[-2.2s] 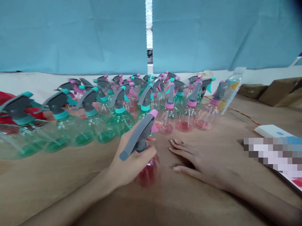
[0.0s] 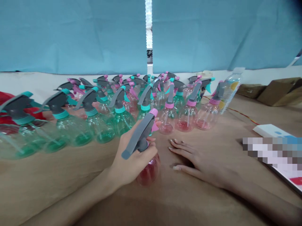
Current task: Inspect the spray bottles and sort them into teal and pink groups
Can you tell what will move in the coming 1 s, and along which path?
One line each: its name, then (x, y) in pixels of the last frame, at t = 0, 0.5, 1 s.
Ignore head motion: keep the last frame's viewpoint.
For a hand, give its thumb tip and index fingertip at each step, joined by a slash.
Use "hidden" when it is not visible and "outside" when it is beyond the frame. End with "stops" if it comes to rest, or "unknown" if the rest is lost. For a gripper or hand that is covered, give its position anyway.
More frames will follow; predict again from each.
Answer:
left hand: (153, 141)/(156, 132) (151, 144)/(150, 143) (153, 144)/(157, 133)
right hand: (176, 170)/(170, 148) (175, 169)/(169, 148) (169, 189)/(162, 153)

